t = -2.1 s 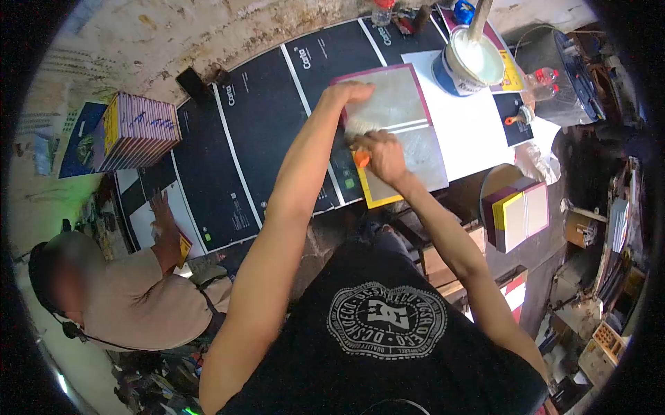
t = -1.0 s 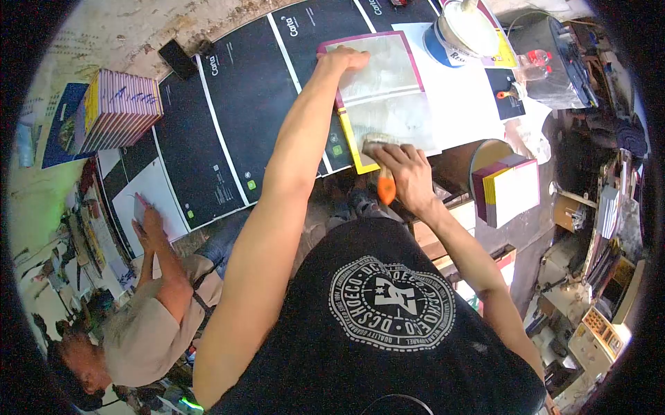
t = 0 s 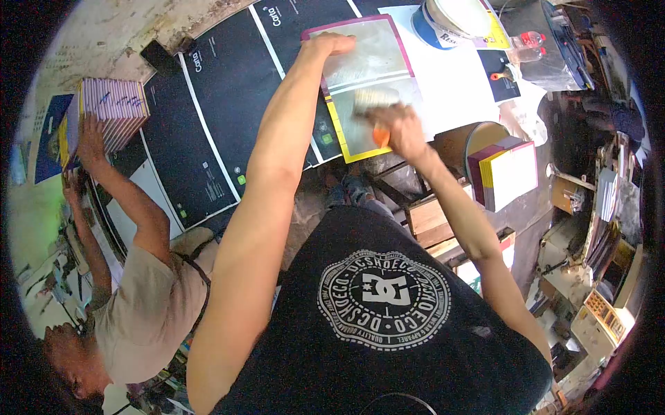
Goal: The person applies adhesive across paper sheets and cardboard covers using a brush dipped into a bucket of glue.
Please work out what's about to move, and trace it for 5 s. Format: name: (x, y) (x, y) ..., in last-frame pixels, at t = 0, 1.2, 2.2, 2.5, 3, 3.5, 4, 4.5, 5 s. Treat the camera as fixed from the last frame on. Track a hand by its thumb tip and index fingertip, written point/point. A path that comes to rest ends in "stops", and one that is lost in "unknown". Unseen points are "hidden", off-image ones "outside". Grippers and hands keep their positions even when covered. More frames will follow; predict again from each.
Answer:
wide glue brush with orange handle: (378, 116) (430, 170) (361, 42) (387, 17) (376, 73) (373, 96) (489, 183) (501, 200) (550, 117)
cardboard book cover with magenta and yellow edges: (367, 84) (365, 88) (355, 89) (359, 91) (357, 91) (357, 93) (340, 99) (257, 131) (223, 151)
left hand: (354, 38)/(339, 36) (351, 46)/(339, 43) (312, 91)/(307, 99) (312, 92)/(308, 102) (306, 94)/(302, 103) (309, 93)/(308, 103) (294, 106)/(295, 115) (220, 144)/(223, 147) (193, 161)/(187, 162)
right hand: (380, 131)/(365, 113) (435, 171)/(423, 162) (348, 46)/(362, 55) (378, 11)/(393, 20) (367, 66)/(377, 86) (373, 92)/(382, 107) (490, 178)/(495, 181) (509, 197)/(510, 201) (558, 126)/(554, 115)

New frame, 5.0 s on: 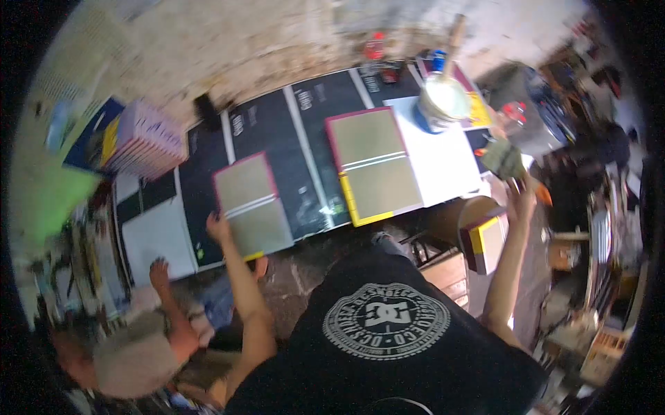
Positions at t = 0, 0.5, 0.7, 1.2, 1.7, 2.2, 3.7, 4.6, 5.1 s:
wide glue brush with orange handle: (516, 171) (470, 84) (463, 85) (460, 85) (463, 76) (382, 110) (420, 168) (451, 192) (428, 147)
cardboard book cover with magenta and yellow edges: (250, 205) (163, 237) stops
left hand: (221, 209)/(214, 209) (261, 282)/(259, 283) (297, 294)/(297, 296) (337, 259)/(336, 261) (345, 204)/(349, 219) (377, 216)/(353, 180) stops
right hand: (524, 176)/(520, 169) (469, 81)/(473, 87) (463, 83)/(465, 88) (457, 76)/(460, 80) (458, 67)/(459, 68) (378, 114)/(376, 98) (413, 176)/(421, 170) (448, 185)/(451, 200) (421, 149)/(424, 149)

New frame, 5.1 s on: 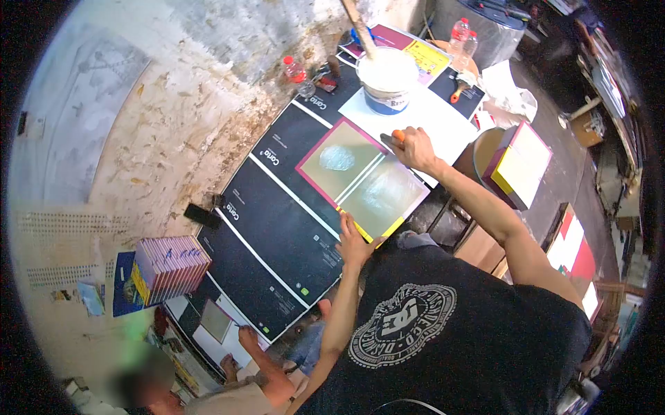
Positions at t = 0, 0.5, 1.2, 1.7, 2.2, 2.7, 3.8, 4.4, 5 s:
wide glue brush with orange handle: (395, 141) (348, 163) (382, 149) (387, 179) (384, 204) (414, 180) (325, 148) (347, 111) (391, 131)
right hand: (389, 148)/(393, 144) (356, 168)/(353, 166) (376, 151)/(378, 150) (377, 184)/(383, 182) (380, 207)/(391, 206) (408, 184)/(423, 183) (321, 149)/(331, 141) (341, 120)/(346, 111) (384, 129)/(391, 130)

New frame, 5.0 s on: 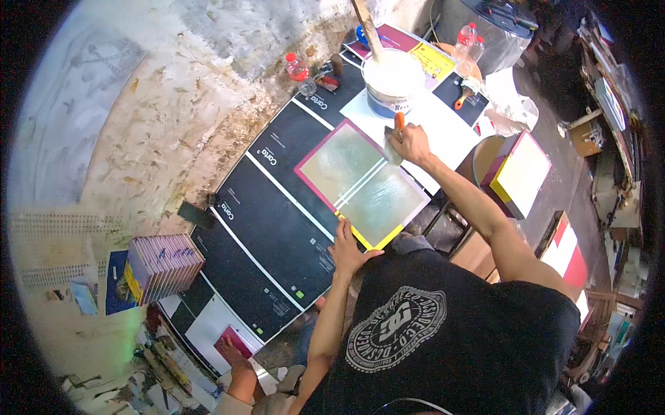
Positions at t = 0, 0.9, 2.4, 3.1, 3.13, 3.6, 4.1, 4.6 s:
wide glue brush with orange handle: (396, 138) (450, 174) (526, 157) (310, 103) (309, 106) (279, 138) (289, 160) (327, 189)
left hand: (383, 252)/(344, 218) (383, 255)/(346, 221) (375, 221)/(349, 209) (410, 192)/(392, 195) stops
right hand: (389, 136)/(396, 137) (442, 173)/(454, 178) (522, 148)/(522, 148) (313, 107)/(310, 102) (317, 115)/(314, 110) (283, 142)/(282, 137) (297, 162)/(292, 160) (327, 181)/(322, 182)

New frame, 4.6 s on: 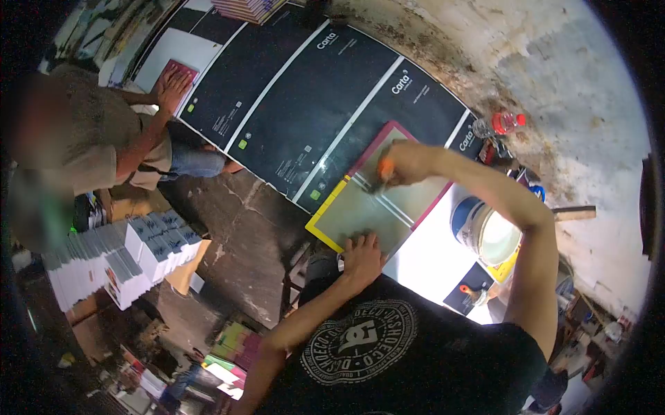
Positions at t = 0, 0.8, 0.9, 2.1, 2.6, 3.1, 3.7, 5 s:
wide glue brush with orange handle: (380, 175) (394, 170) (379, 206) (396, 151) (418, 110) (454, 150) (497, 183) (344, 197)
left hand: (383, 258)/(373, 239) (381, 255)/(368, 237) (376, 258)/(364, 238) (374, 258)/(363, 239) (374, 257)/(362, 236) (374, 258)/(364, 238) (371, 254)/(362, 240) (433, 161)/(422, 152)
right hand: (390, 174)/(388, 168) (400, 177)/(382, 162) (386, 213)/(373, 207) (405, 162)/(409, 156) (424, 118)/(423, 110) (453, 153)/(458, 144) (494, 187)/(500, 177) (340, 198)/(342, 188)

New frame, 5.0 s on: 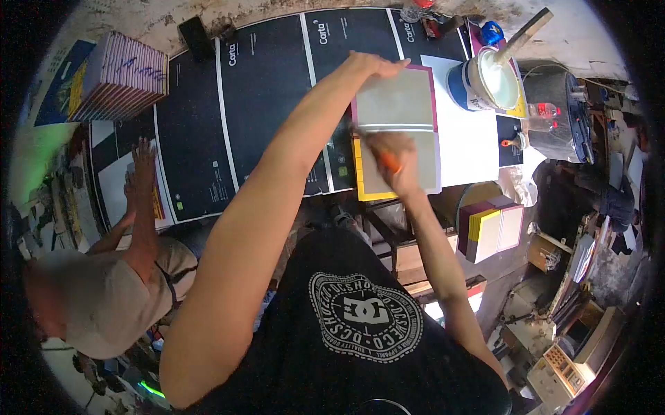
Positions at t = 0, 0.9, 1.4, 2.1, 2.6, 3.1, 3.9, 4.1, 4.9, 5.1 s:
wide glue brush with orange handle: (376, 148) (380, 174) (392, 190) (377, 224) (378, 232) (369, 219) (406, 169) (416, 226) (450, 158) (445, 197)
right hand: (374, 152)/(369, 143) (384, 173)/(374, 156) (392, 189)/(385, 175) (383, 225)/(373, 210) (383, 231)/(374, 213) (373, 225)/(365, 210) (406, 173)/(401, 162) (420, 232)/(413, 221) (450, 160)/(445, 150) (444, 200)/(441, 192)

